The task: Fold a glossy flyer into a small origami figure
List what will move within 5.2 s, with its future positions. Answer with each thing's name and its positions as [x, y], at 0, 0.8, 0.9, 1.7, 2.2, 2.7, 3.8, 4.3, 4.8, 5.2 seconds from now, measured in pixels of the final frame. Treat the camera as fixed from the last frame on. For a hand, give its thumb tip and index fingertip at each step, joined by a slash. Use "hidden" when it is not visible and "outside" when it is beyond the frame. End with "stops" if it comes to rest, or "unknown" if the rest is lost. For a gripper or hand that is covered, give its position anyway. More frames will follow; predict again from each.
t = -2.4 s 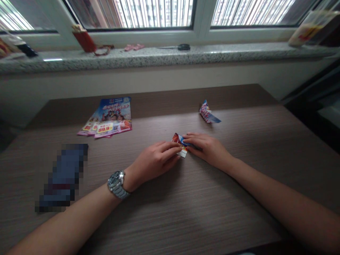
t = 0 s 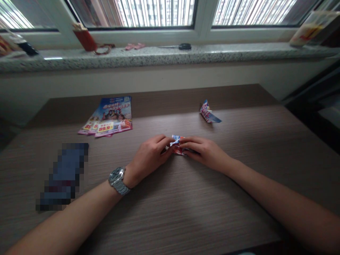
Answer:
left hand: [173, 148]/[175, 144] [175, 150]/[179, 147] [176, 151]/[179, 148] [177, 152]/[177, 151] [178, 153]/[177, 151] [176, 152]/[177, 151] [175, 151]/[175, 149] [176, 154]/[182, 147] [178, 165]/[187, 149] [179, 167]/[187, 151]
right hand: [186, 153]/[178, 150] [184, 150]/[180, 147] [184, 149]/[182, 148] [181, 148]/[183, 150] [183, 148]/[183, 148] [184, 151]/[179, 148] [188, 157]/[179, 153] [189, 152]/[180, 147] [187, 147]/[180, 136] [188, 146]/[181, 135]

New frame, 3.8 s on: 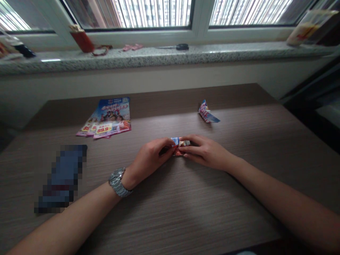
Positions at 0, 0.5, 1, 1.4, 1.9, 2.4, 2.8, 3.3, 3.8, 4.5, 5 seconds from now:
left hand: [174, 151]/[174, 149] [175, 155]/[181, 148] [177, 165]/[185, 149] [178, 167]/[186, 151] [177, 172]/[186, 155] [178, 173]/[187, 154] [179, 173]/[187, 155] [178, 172]/[188, 154] [178, 172]/[188, 154] [178, 172]/[188, 154] [176, 159]/[181, 151]
right hand: [187, 157]/[178, 153] [188, 152]/[179, 147] [186, 148]/[178, 136] [187, 147]/[179, 135] [183, 151]/[176, 136] [182, 153]/[176, 135] [185, 147]/[180, 131] [188, 145]/[183, 128] [187, 151]/[179, 133] [191, 145]/[182, 132] [189, 154]/[178, 146]

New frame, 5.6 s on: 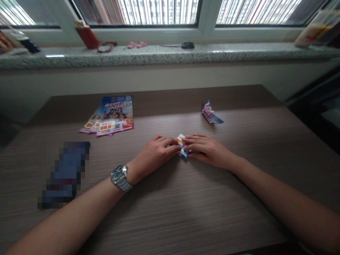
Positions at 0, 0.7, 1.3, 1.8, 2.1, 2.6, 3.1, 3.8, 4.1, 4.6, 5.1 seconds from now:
left hand: [178, 153]/[181, 150] [176, 151]/[177, 150] [175, 151]/[176, 149] [175, 148]/[175, 144] [175, 147]/[175, 144] [178, 155]/[185, 146] [180, 157]/[186, 147] [178, 149]/[182, 141] [179, 147]/[181, 141] [178, 144]/[179, 140] [176, 142]/[179, 140]
right hand: [190, 155]/[184, 151] [189, 153]/[184, 150] [190, 150]/[187, 149] [187, 145]/[186, 141] [187, 144]/[183, 141] [187, 143]/[184, 142] [186, 145]/[182, 139] [188, 145]/[189, 138] [187, 148]/[187, 141] [189, 142]/[188, 144] [189, 143]/[189, 144]

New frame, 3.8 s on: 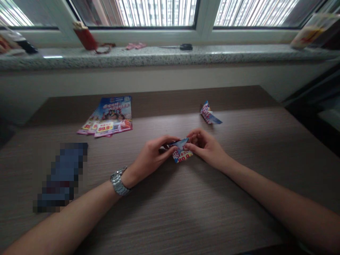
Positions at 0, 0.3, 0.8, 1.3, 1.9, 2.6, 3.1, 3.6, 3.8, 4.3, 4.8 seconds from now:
left hand: [177, 149]/[180, 141] [178, 147]/[180, 142] [177, 144]/[177, 140] [175, 143]/[178, 140] [175, 141]/[175, 143] [178, 147]/[177, 142] [177, 146]/[176, 144] [176, 145]/[174, 145] [177, 145]/[175, 144] [175, 141]/[176, 143] [173, 141]/[174, 146]
right hand: [186, 146]/[188, 139] [185, 148]/[186, 142] [187, 143]/[187, 145] stops

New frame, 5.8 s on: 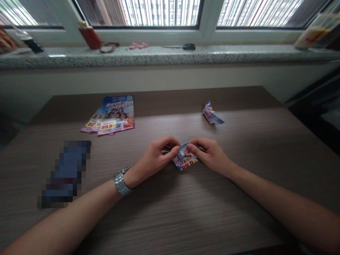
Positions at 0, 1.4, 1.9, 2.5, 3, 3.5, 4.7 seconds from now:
left hand: [181, 149]/[180, 150] [178, 142]/[175, 144] [177, 142]/[176, 144] [179, 146]/[180, 145] stops
right hand: [187, 147]/[187, 153] [188, 145]/[185, 150] [188, 144]/[188, 151] [192, 141]/[190, 152] [190, 144]/[191, 148] [191, 142]/[189, 151] [188, 146]/[187, 155]

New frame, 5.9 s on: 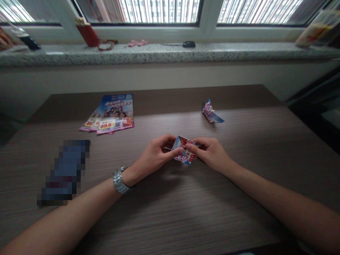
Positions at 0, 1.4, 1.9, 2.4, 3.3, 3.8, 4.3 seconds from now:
folded glossy flyer: [184, 150] [185, 145] [187, 143] [185, 143] [181, 151] [183, 151] [178, 151]
left hand: [183, 150]/[183, 144] [181, 147]/[180, 148] [180, 144]/[182, 143] [177, 142]/[178, 145] [178, 142]/[178, 141] [178, 143]/[179, 144] [175, 144]/[176, 144]
right hand: [185, 147]/[185, 152] [191, 141]/[188, 148] [193, 137]/[189, 145] [194, 137]/[192, 147] [192, 142]/[193, 146] [192, 141]/[193, 146] [189, 147]/[184, 140]

